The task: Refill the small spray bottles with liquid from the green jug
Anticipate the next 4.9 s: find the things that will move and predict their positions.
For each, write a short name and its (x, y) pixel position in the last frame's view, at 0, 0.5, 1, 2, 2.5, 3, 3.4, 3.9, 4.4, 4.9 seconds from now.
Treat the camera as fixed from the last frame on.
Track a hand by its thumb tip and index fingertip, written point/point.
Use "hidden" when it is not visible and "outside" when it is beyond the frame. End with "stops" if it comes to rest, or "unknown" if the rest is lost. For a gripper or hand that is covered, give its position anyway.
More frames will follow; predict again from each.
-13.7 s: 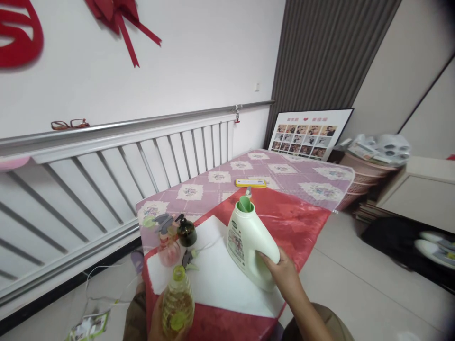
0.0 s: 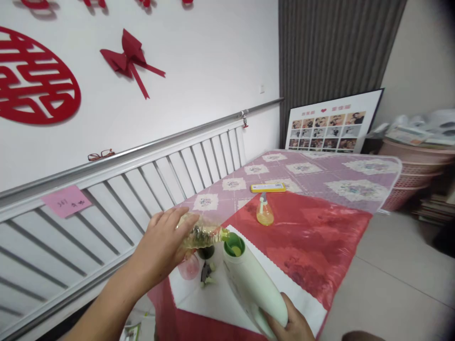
pale green detergent jug: (252, 284) (244, 279) (235, 273) stops
ribbed yellow-green spray bottle: (200, 234) (190, 285) (194, 293) (193, 292) (191, 292) (195, 291) (197, 291) (196, 291) (198, 295) (197, 295)
grey and green trigger spray head: (207, 274) (207, 274) (207, 274) (204, 269) (195, 262) (175, 234) (172, 237) (178, 258) (182, 271) (183, 270)
left hand: (182, 239)/(196, 217) (193, 296)/(177, 280) (198, 305)/(182, 290) (196, 305)/(180, 291) (194, 306)/(179, 293) (198, 307)/(183, 290) stops

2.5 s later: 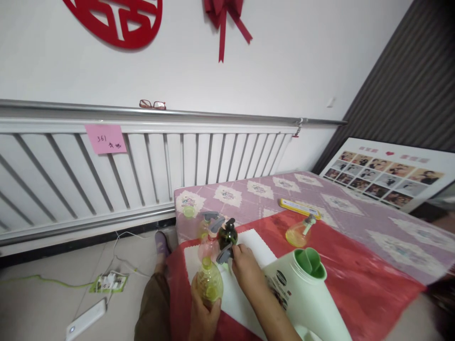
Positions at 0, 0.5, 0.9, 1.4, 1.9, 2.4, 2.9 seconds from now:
grey and green trigger spray head: (225, 256) (246, 229) (242, 230) (224, 250) (220, 263) stops
right hand: (238, 259)/(230, 253) (246, 233)/(250, 226) (240, 233)/(245, 227) (223, 255)/(227, 252) (223, 269)/(223, 262) (224, 270)/(224, 268) (220, 282)/(222, 264)

